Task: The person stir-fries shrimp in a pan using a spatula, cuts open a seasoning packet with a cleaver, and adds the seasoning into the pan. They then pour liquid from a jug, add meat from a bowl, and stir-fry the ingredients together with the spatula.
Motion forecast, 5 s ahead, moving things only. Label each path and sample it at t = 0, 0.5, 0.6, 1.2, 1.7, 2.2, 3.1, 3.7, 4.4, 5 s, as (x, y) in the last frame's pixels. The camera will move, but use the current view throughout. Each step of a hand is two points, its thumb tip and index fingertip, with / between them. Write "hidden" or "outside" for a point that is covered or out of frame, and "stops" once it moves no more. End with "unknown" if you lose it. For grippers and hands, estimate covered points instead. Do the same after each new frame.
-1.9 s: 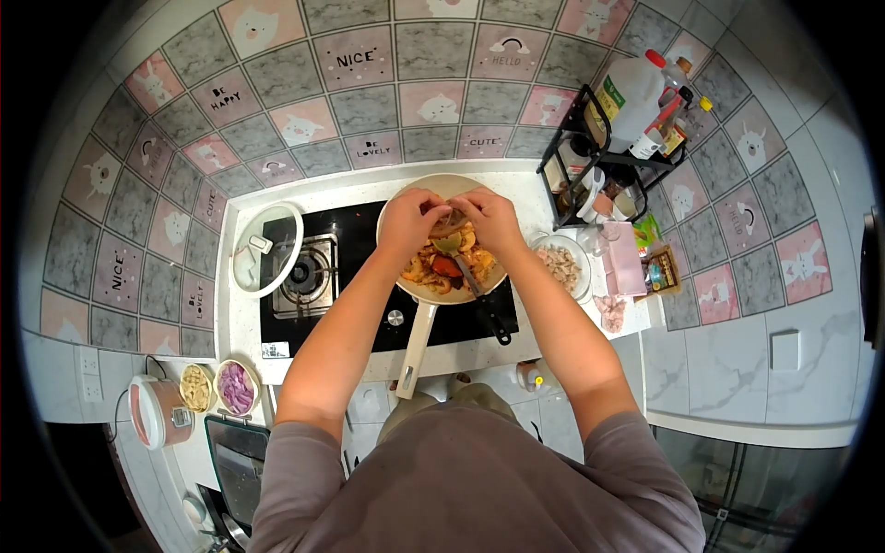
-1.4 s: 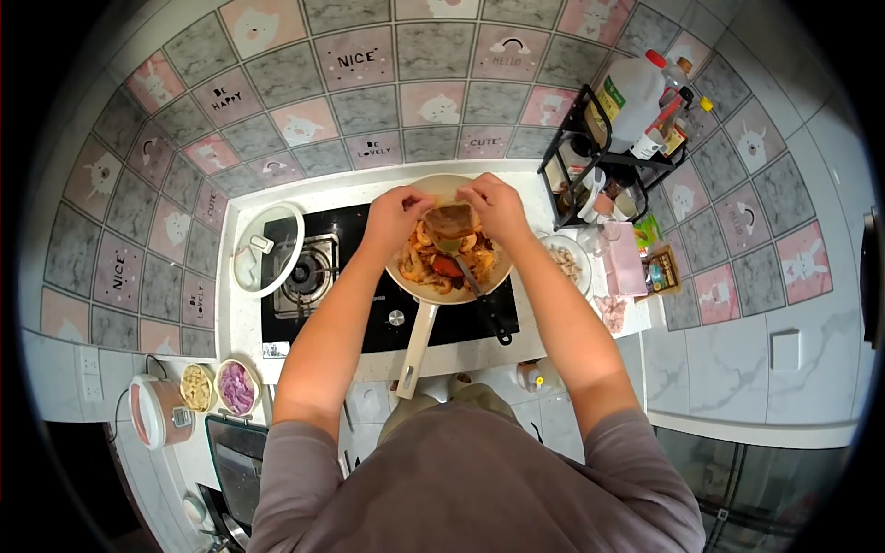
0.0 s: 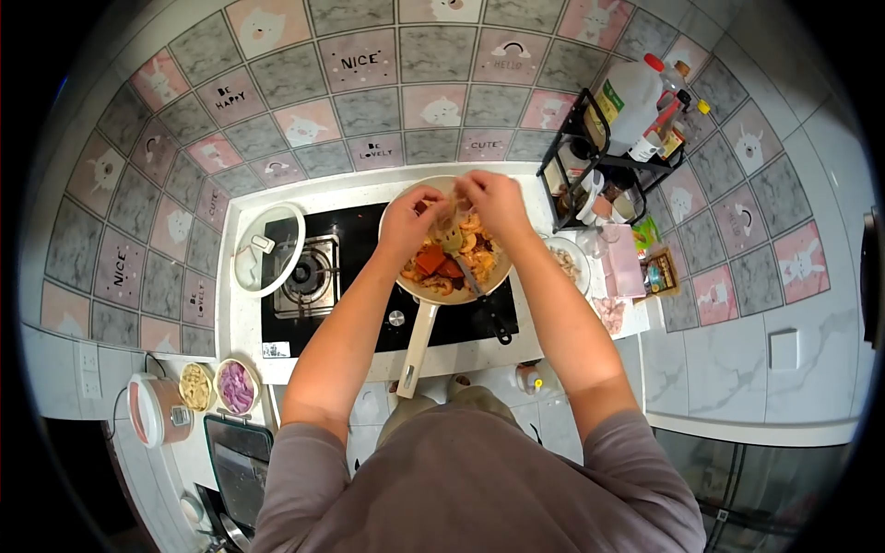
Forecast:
clear plastic seasoning packet: (449, 207) (445, 198) (448, 198) (564, 342) (541, 323) stops
slotted spatula with black handle: (474, 285) (474, 285) (474, 285) (474, 285) (474, 285) (482, 271) (474, 305) (506, 249) (488, 235) (482, 271)
left hand: (442, 206)/(441, 204) (434, 202)/(430, 200) (439, 204)/(435, 201) (522, 315)/(529, 308) (421, 318)/(422, 312) (394, 333)/(381, 316) (405, 336)/(407, 332) (413, 346)/(422, 356) stops
right hand: (460, 180)/(461, 190) (467, 179)/(467, 184) (474, 191)/(475, 191) (570, 353)/(572, 354) (565, 291)/(564, 288) (524, 319)/(522, 293) (535, 340)/(528, 316) (552, 255)/(561, 258) (546, 246)/(545, 228) (517, 280)/(517, 281)

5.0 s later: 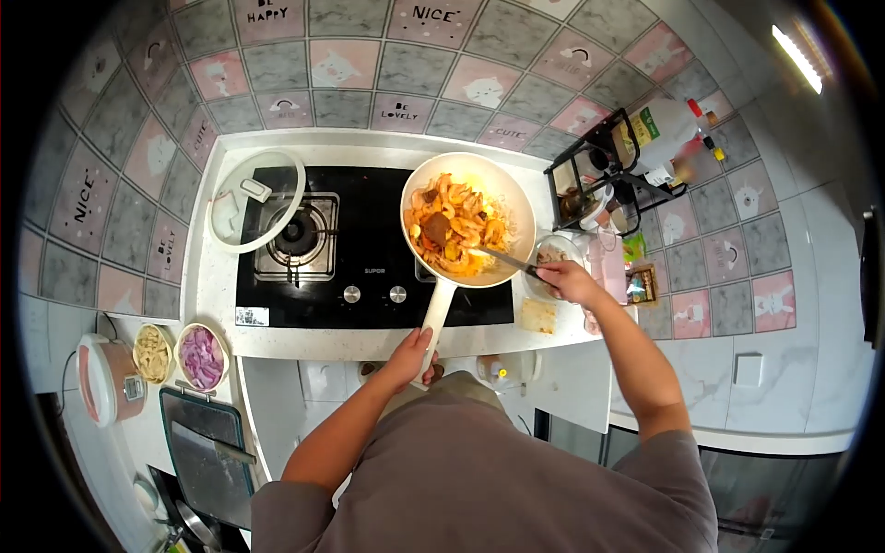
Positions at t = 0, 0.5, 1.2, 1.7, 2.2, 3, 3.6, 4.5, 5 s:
slotted spatula with black handle: (505, 259) (525, 242) (510, 255) (518, 237) (513, 249) (528, 250) (536, 245) (518, 222) (550, 227)
right hand: (537, 273)/(533, 274) (571, 267)/(569, 247) (551, 263)/(551, 271) (578, 263)/(573, 245) (557, 278)/(552, 262) (569, 280)/(567, 265) (574, 275)/(571, 257) (553, 238)/(557, 246) (598, 237)/(597, 227)

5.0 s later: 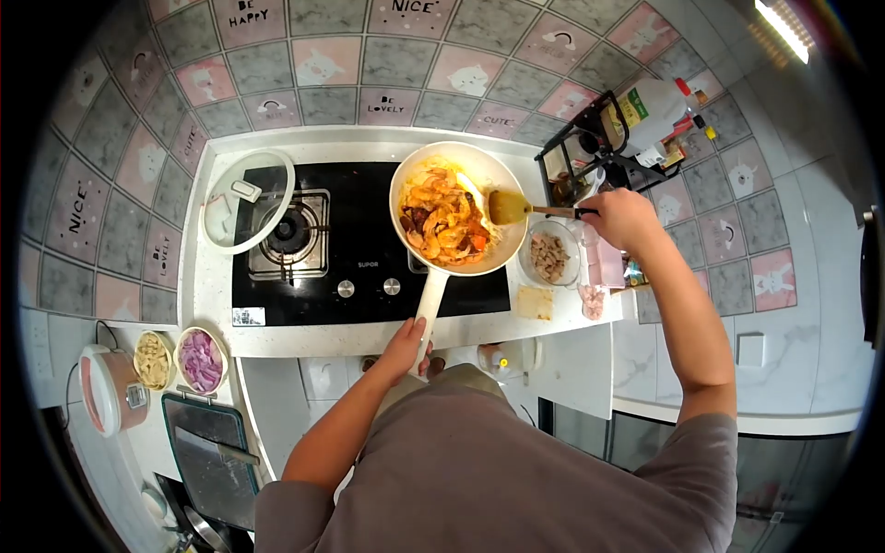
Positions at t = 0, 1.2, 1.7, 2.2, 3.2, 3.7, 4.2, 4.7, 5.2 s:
slotted spatula with black handle: (539, 210) (531, 246) (504, 212) (538, 230) (513, 219) (506, 248) (517, 227) (518, 263) (473, 267)
left hand: (423, 318)/(429, 332) (422, 317)/(429, 331) (422, 318)/(429, 331) (421, 319)/(428, 331) (421, 319)/(428, 332) (431, 321)/(435, 333) (432, 321)/(439, 336) (428, 323)/(437, 336) (400, 326)/(401, 328)
right hand: (589, 219)/(588, 209) (573, 232)/(583, 229) (546, 231)/(549, 218) (583, 220)/(584, 215) (544, 242)/(537, 221) (558, 284)/(552, 267) (547, 266)/(548, 249) (563, 310)/(562, 286) (485, 346)/(493, 309)

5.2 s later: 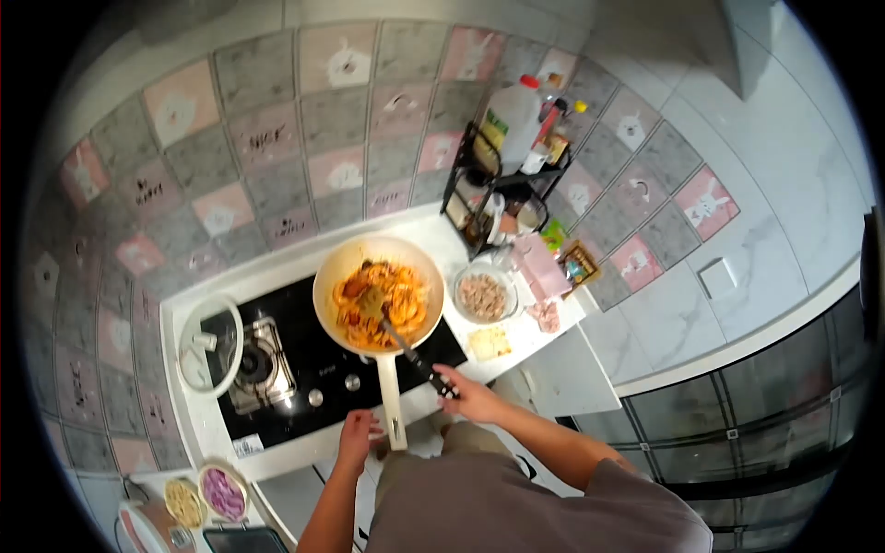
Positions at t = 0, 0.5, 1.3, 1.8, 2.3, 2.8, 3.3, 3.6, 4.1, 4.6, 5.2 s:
large plastic jug with green and yellow label: (509, 127) (519, 123) (572, 138) (537, 299) (511, 313) (505, 328) (495, 317) (493, 305) stops
red jug cap: (530, 82) (530, 82) (567, 79) (537, 254) (485, 281) (464, 299) (340, 326) (348, 377) (362, 444) (365, 436) (371, 433)
left hand: (366, 413)/(370, 415) (416, 382)/(411, 371) (542, 238)/(532, 202) (555, 266)/(548, 242) (515, 288)/(471, 282) (491, 304)/(454, 287) (352, 314)/(345, 330) (343, 411)/(351, 417) (351, 431)/(359, 430) (356, 425)/(364, 425) (361, 422)/(369, 422)
right hand: (440, 405)/(435, 370) (536, 118)/(549, 106) (601, 102)/(596, 106) (555, 258)/(550, 259) (509, 286)/(505, 273) (491, 309)/(491, 290) (453, 296)/(466, 279) (443, 291)/(452, 276) (430, 285)/(443, 274) (427, 290)/(438, 274) (431, 293)/(442, 279)

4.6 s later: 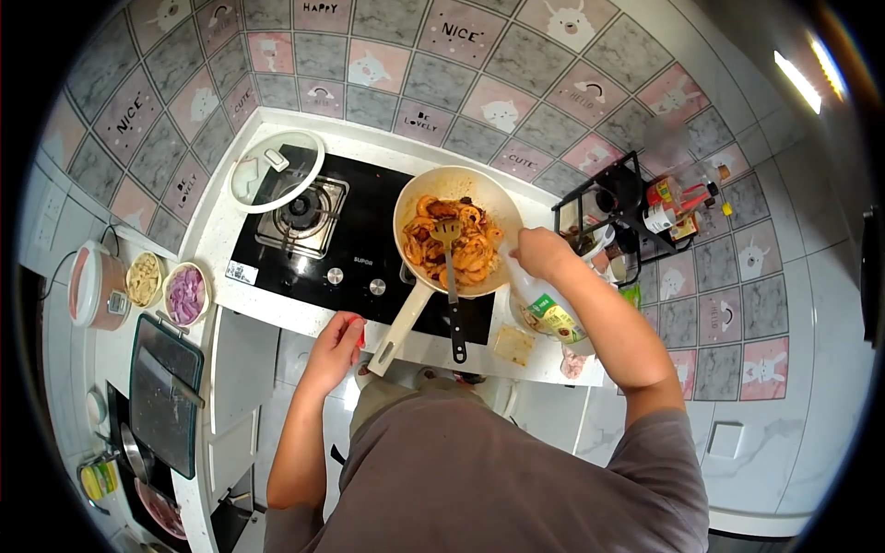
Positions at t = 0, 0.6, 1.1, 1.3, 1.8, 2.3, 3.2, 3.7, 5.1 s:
large plastic jug with green and yellow label: (549, 304) (552, 308) (563, 301) (584, 302) (585, 320) (580, 309) (648, 337) (668, 348) (584, 294)
red jug cap: (359, 337) (370, 338) (392, 305) (438, 289) (481, 299) (419, 311) (707, 310) (727, 329) (548, 279)
left hand: (359, 321)/(365, 327) (366, 323)/(372, 328) (388, 314)/(387, 302) (425, 304)/(418, 270) (458, 311)/(449, 282) (409, 323)/(400, 295) (631, 319)/(625, 281) (639, 330)/(667, 313) (512, 288)/(500, 252)
right hand: (510, 255)/(528, 251) (511, 261)/(528, 258) (538, 246)/(554, 244) (566, 250)/(581, 250) (545, 270)/(560, 266) (536, 265)/(550, 260) (612, 317)/(619, 308) (635, 329)/(637, 316) (568, 258)/(579, 253)

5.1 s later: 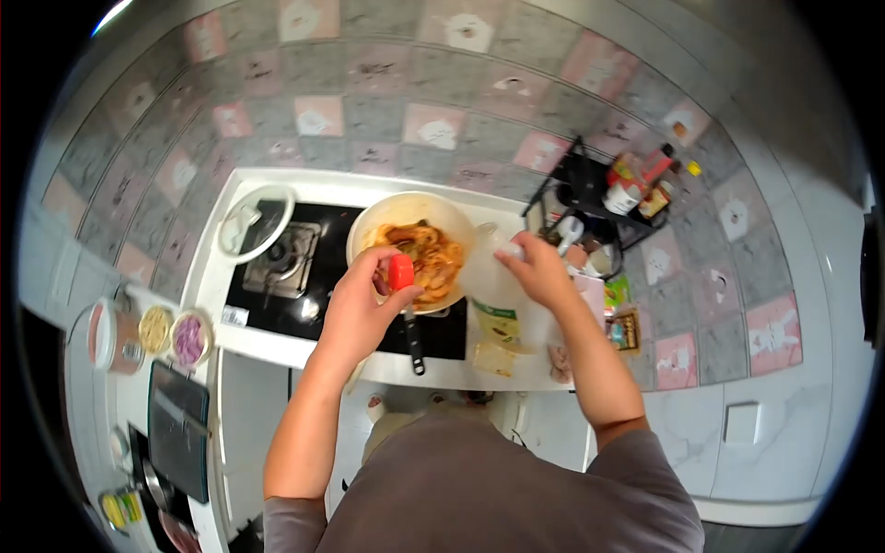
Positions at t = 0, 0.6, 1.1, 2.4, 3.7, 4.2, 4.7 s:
slotted spatula with black handle: (411, 318) (411, 318) (411, 318) (411, 318) (410, 314) (421, 269) (415, 267)
large plastic jug with green and yellow label: (496, 288) (623, 274) (673, 209) (617, 155) (575, 139) stops
red jug cap: (401, 272) (646, 224) (704, 160) (647, 115) (608, 99) stops
left hand: (415, 292)/(397, 260) (625, 236)/(609, 217) (636, 191)/(665, 140) (358, 348)/(350, 337) (363, 355)/(369, 364) stops
right hand: (496, 256)/(514, 249) (616, 256)/(625, 248) (692, 183)/(690, 190) (633, 149)/(645, 144) (455, 359)/(466, 343) (443, 305)/(453, 293) (437, 310)/(445, 294)

